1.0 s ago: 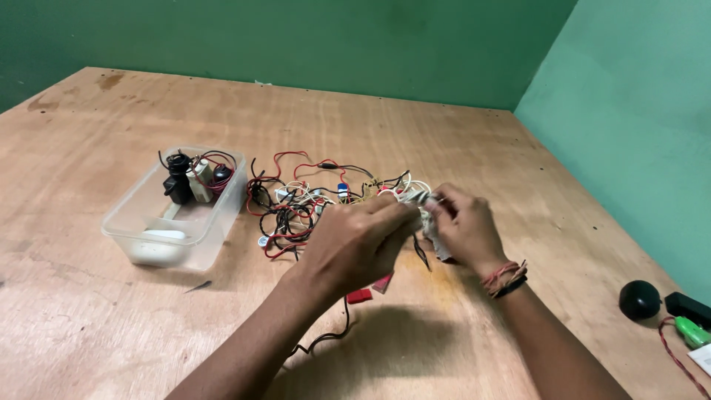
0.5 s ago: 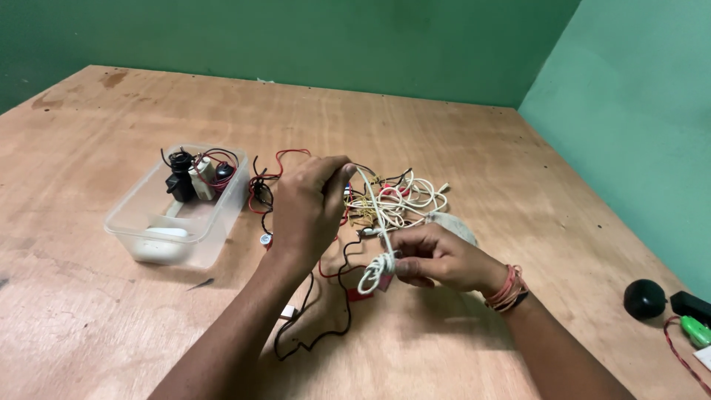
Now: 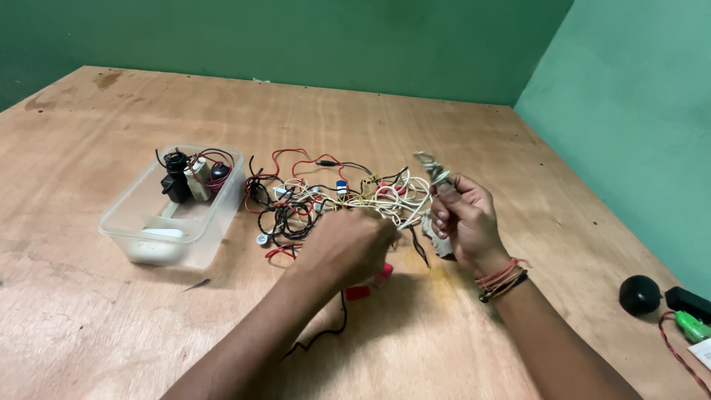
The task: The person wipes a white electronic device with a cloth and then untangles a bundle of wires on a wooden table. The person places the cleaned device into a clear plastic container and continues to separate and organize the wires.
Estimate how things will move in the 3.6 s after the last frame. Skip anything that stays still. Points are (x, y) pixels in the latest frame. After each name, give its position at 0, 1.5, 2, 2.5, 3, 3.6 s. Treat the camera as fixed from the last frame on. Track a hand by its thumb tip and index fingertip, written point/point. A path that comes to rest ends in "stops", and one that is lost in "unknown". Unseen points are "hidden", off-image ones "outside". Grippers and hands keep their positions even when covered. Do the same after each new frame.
coiled white cable: (438, 177) (444, 175) (410, 215) (383, 235) (422, 181) (421, 178)
left hand: (388, 239)/(380, 244) (405, 266)/(399, 267) (391, 221)/(379, 225) (344, 177)/(335, 191) (395, 235)/(384, 247) (397, 249)/(395, 253)
right hand: (441, 185)/(436, 193) (450, 180)/(451, 191) (418, 216)/(420, 214) (398, 238)/(404, 245) (429, 189)/(433, 202) (429, 183)/(434, 194)

